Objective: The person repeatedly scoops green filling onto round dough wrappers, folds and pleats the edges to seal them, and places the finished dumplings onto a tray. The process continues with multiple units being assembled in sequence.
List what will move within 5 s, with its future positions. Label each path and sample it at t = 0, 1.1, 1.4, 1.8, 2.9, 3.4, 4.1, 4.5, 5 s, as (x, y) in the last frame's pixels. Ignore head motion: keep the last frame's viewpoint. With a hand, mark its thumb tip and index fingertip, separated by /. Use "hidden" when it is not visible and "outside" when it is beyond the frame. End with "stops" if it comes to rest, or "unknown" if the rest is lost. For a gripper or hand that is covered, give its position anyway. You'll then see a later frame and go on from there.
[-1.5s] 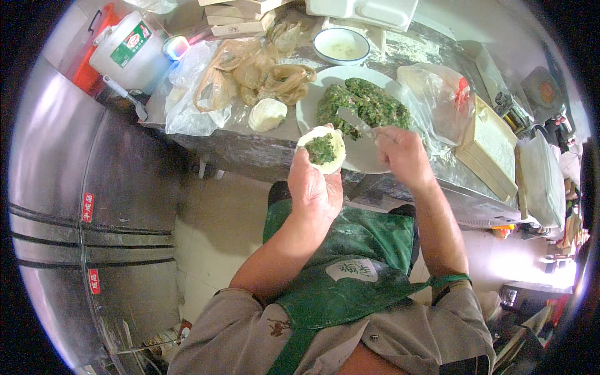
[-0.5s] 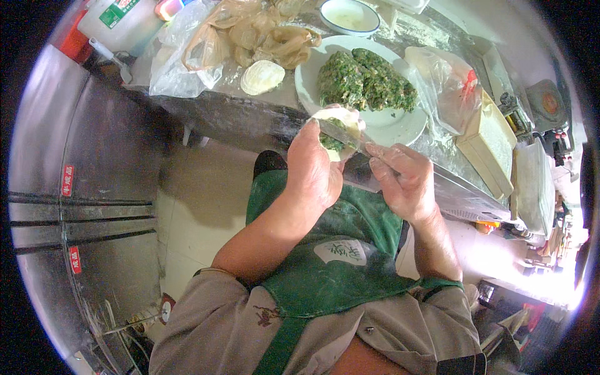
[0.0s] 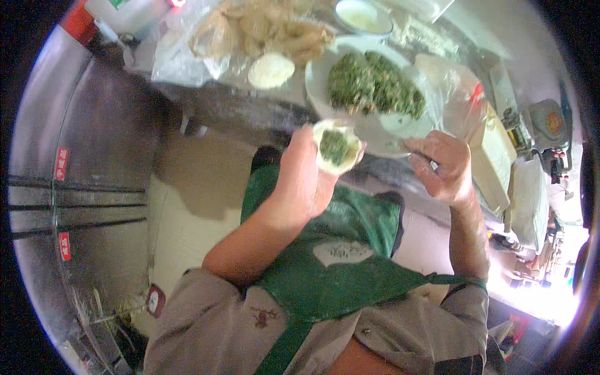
flat metal filling spatula: (395, 145) (389, 166) (390, 180) (400, 128) stops
round dumpling wrapper with green filling: (336, 147) (360, 178) (362, 177) (344, 165) (349, 201) (360, 200) (361, 207) (369, 212) (369, 212)
left hand: (314, 130)/(346, 124) (321, 143)/(373, 150) (329, 146)/(375, 154) (325, 146)/(353, 142) (336, 168)/(370, 178) (354, 202)/(358, 187) (361, 210)/(365, 191) (355, 216)/(360, 200) (359, 209)/(365, 200)
right hand: (417, 157)/(410, 143) (413, 171)/(407, 176) (403, 194)/(398, 182) (419, 149)/(415, 139) (361, 196)/(361, 183) (368, 200)/(373, 194) (374, 209)/(380, 198) (378, 224)/(387, 207) (376, 230)/(384, 200)

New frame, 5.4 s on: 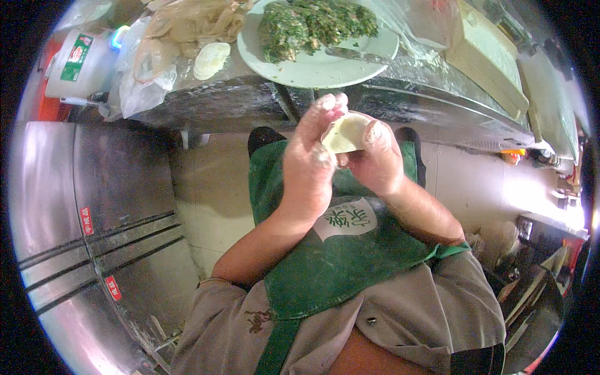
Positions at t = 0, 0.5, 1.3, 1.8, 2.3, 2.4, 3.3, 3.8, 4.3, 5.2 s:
flat metal filling spatula: (359, 56) (359, 56) (359, 56) (359, 56) (359, 56) (359, 56) (359, 56) (359, 56) (361, 61) (358, 70)
round dumpling wrapper with green filling: (346, 133) (344, 153) (350, 164) (323, 153) (401, 94) (501, 57) (473, 12) (471, 7) (471, 7) hidden
round dumpling wrapper with green filling: hidden hidden hidden hidden hidden hidden hidden hidden (219, 52) (343, 117)
left hand: (336, 138)/(342, 109) (345, 141)/(369, 124) (342, 135)/(363, 132) (302, 137)/(344, 118) (291, 129)/(331, 117) (291, 132)/(324, 128) (331, 141)/(337, 152) (311, 131)/(307, 119) (223, 61)/(219, 56) (297, 117)/(303, 90)
right hand: (365, 135)/(329, 132) (370, 136)/(340, 146) (355, 135)/(333, 140) (345, 160)/(337, 139) (417, 107)/(414, 99) (487, 58)/(486, 56) (479, 20)/(481, 19) (403, 75)/(398, 65) (390, 91)/(381, 86) (344, 110)/(342, 109)

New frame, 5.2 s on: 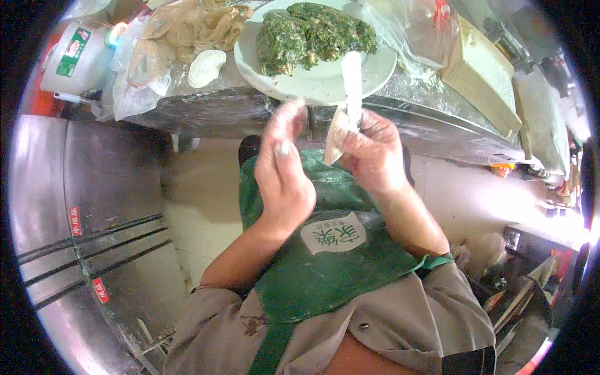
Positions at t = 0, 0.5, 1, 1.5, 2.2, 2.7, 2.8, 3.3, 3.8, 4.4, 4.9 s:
flat metal filling spatula: (352, 89) (378, 63) (353, 67) (312, 124) (331, 77) (303, 135) (304, 143) (312, 142) (320, 155) (340, 170) (324, 137)
round dumpling wrapper with green filling: (336, 136) (317, 137) (315, 132) (300, 122) (302, 121) (290, 125) (285, 129) (298, 141) (312, 154) (315, 161) (290, 138)
left hand: (290, 135)/(297, 107) (303, 133)/(317, 115) (306, 128)/(321, 114) (282, 115)/(298, 98) (280, 115)/(298, 96) (268, 121)/(286, 104) (266, 126)/(282, 110) (278, 133)/(296, 118) (290, 140)/(314, 130) (300, 147)/(321, 140) (271, 132)/(283, 114)
right hand: (337, 129)/(335, 127) (385, 84)/(374, 63) (373, 82)/(366, 72) (348, 150)/(331, 132) (354, 81)/(347, 75) (342, 153)/(321, 136) (346, 160)/(323, 143) (342, 161)/(326, 146) (364, 166)/(340, 155) (372, 165)/(366, 164) (363, 171)/(348, 146)

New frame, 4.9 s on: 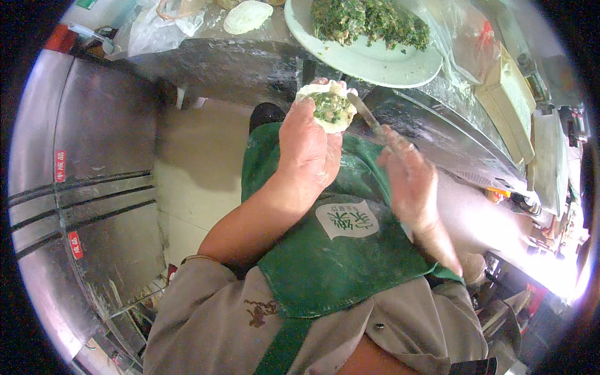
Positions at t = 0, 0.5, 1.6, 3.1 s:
flat metal filling spatula: (366, 114) (345, 133) (424, 99) (362, 125)
round dumpling wrapper with green filling: (328, 107) (332, 115) (330, 134) (357, 132)
left hand: (310, 96)/(325, 81) (317, 103)/(328, 91) (301, 113)/(338, 114) (318, 94)/(372, 108)
right hand: (392, 159)/(385, 130) (367, 177)/(361, 147) (439, 110)/(437, 97) (406, 152)/(397, 139)

